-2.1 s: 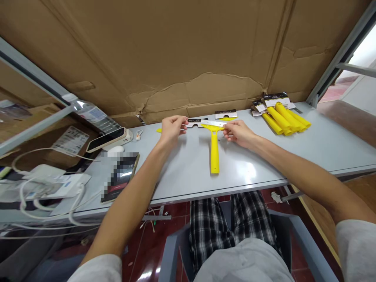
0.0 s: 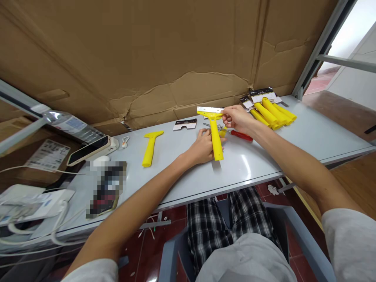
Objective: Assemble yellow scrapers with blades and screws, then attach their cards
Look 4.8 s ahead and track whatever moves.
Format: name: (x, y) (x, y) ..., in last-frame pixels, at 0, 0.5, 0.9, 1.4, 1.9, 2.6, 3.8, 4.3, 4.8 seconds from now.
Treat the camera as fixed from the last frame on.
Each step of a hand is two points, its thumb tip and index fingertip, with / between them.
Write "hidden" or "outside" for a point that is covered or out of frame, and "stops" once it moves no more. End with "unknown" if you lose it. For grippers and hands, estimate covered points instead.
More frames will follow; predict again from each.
yellow scraper with blade: (216, 136) (214, 141) (214, 142) (212, 146) stops
yellow blade clamp plate: (222, 133) (208, 137) (199, 131) (186, 112) (199, 118) (204, 123) stops
left hand: (222, 148)/(225, 143) (203, 140)/(205, 140) (192, 132)/(197, 130) (179, 118)/(175, 115) (191, 122)/(187, 119) (196, 124)/(193, 124) stops
right hand: (221, 114)/(221, 116) (218, 119)/(220, 121) (218, 119)/(220, 121) (215, 122)/(217, 125) (214, 124)/(216, 127) stops

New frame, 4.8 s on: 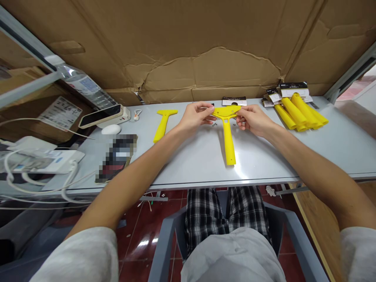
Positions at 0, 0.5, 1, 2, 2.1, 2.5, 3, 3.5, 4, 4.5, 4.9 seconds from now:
yellow scraper with blade: (228, 139) (230, 140) (231, 141) (231, 140) (230, 140) (231, 139) (231, 140) (230, 140) (236, 129) (236, 127) (235, 130)
yellow blade clamp plate: (226, 111) (226, 113) (226, 114) (226, 115) (226, 114) (226, 114) (226, 116) (226, 115) (234, 106) (235, 104) (232, 106)
left hand: (218, 108)/(213, 109) (218, 112)/(217, 111) (217, 114)/(217, 112) (214, 112)/(213, 104) (214, 110)/(214, 106) (215, 112)/(216, 117) (216, 115)/(217, 118) (215, 115)/(215, 119) (209, 116)/(208, 116) (210, 121)/(212, 121) (213, 124)/(215, 124)
right hand: (234, 113)/(234, 116) (232, 114)/(234, 117) (236, 115)/(235, 117) (235, 112)/(235, 116) (235, 112)/(235, 116) (234, 109)/(234, 115) (232, 113)/(232, 119) (233, 114)/(232, 119) (242, 108)/(243, 109) stops

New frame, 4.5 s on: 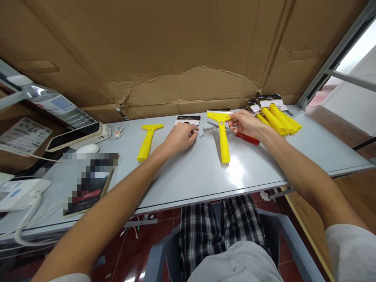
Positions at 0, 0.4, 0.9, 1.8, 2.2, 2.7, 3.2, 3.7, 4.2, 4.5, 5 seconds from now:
yellow scraper with blade: (223, 137) (222, 140) (222, 141) (221, 143) (221, 143) (218, 147) (217, 150) (217, 149) (212, 139) (209, 139) (204, 130)
yellow blade clamp plate: (220, 116) (217, 118) (217, 119) (216, 121) (215, 121) (211, 125) (211, 128) (211, 127) (213, 118) stops
small metal screw: (201, 136) (201, 136) (202, 136) (201, 137) (199, 137) (197, 121) (203, 126) (204, 127) (208, 115) (207, 114) hidden
left hand: (197, 133)/(200, 132) (201, 136)/(203, 136) (200, 138)/(200, 140) (198, 137)/(200, 139) (196, 138)/(198, 141) (198, 122)/(198, 123) (203, 126)/(203, 128) (200, 126)/(201, 123) (212, 131)/(204, 122) (212, 138)/(204, 118) (203, 136)/(204, 117)
right hand: (228, 117)/(229, 119) (226, 119)/(227, 121) (226, 119)/(227, 122) (224, 120)/(225, 123) (224, 121)/(225, 124) (221, 123)/(221, 128) (218, 125)/(219, 129) (218, 124)/(219, 129) (222, 120)/(220, 123) (222, 120)/(218, 123) (219, 118)/(216, 124)

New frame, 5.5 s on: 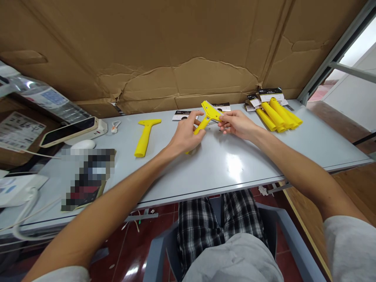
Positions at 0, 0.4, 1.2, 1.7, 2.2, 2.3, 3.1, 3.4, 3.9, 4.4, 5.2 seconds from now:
yellow scraper with blade: (203, 125) (206, 141) (217, 144) (220, 143) (222, 140) (222, 140) (221, 143) (215, 147) (200, 139) (202, 127) (189, 132)
yellow blade clamp plate: (212, 112) (209, 119) (210, 120) (210, 122) (211, 120) (211, 120) (211, 122) (209, 124) (209, 118) (207, 119) (200, 110)
left hand: (203, 132)/(204, 115) (200, 116)/(197, 109) (204, 124)/(204, 115) (202, 122)/(202, 119) (202, 124)/(202, 120) (202, 124)/(203, 119) (201, 124)/(202, 118) (199, 125)/(198, 116) (210, 132)/(201, 111) (206, 130)/(206, 117) (200, 124)/(197, 120)
right hand: (218, 119)/(218, 121) (218, 122)/(219, 123) (220, 120)/(222, 120) (219, 119)/(218, 116) (219, 113)/(219, 117) (218, 113)/(219, 118) (219, 119)/(219, 121) (217, 123)/(219, 125) (217, 122)/(216, 124) (212, 127)/(216, 126) unknown

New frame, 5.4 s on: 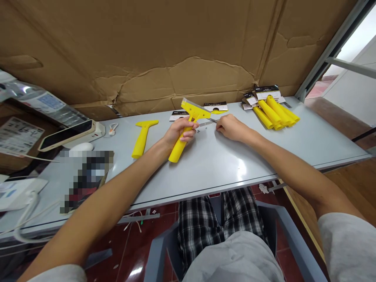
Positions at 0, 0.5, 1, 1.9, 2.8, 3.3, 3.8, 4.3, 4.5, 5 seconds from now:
yellow scraper with blade: (185, 133) (184, 134) (185, 136) (189, 139) stops
yellow blade clamp plate: (196, 111) (195, 112) (196, 113) (198, 114) (198, 114) (201, 116) (203, 117) stops
small metal screw: hidden (217, 130) (211, 116) (206, 117) (207, 118) (207, 120) hidden hidden hidden (208, 123)
left hand: (195, 125)/(194, 121) (192, 127)/(189, 124) (194, 128)/(192, 126) (201, 130)/(199, 127) (200, 129)/(198, 126) (201, 130)/(199, 127) (205, 134)/(203, 129) (205, 134)/(203, 129) (206, 134)/(204, 129) (201, 134)/(197, 131)
right hand: (217, 132)/(218, 133) (219, 131)/(219, 132) (211, 115)/(211, 117) (211, 119)/(208, 118) (215, 118)/(207, 119) (210, 124)/(212, 124) (208, 128)/(218, 122) (212, 120)/(213, 118) stops

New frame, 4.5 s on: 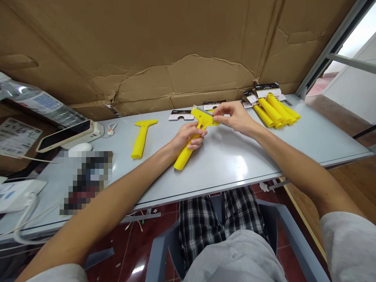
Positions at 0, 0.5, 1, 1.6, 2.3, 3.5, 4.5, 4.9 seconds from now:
yellow blade clamp plate: (203, 118) (203, 118) (200, 117) (193, 114) stops
red-handled screwdriver: hidden hidden (246, 131) (250, 97) (250, 84) (249, 85) (248, 86) (244, 93)
small metal screw: hidden (208, 121) (209, 120) (200, 116) stops
left hand: (206, 133)/(204, 128) (201, 133)/(197, 131) (197, 131)/(193, 128) (193, 125)/(190, 123) stops
right hand: (212, 120)/(213, 118) (210, 119)/(211, 118) (216, 120)/(227, 119) (243, 103)/(247, 95) (248, 73)/(266, 65) (242, 78)/(266, 68) (245, 76)/(263, 68) (248, 81)/(252, 77)

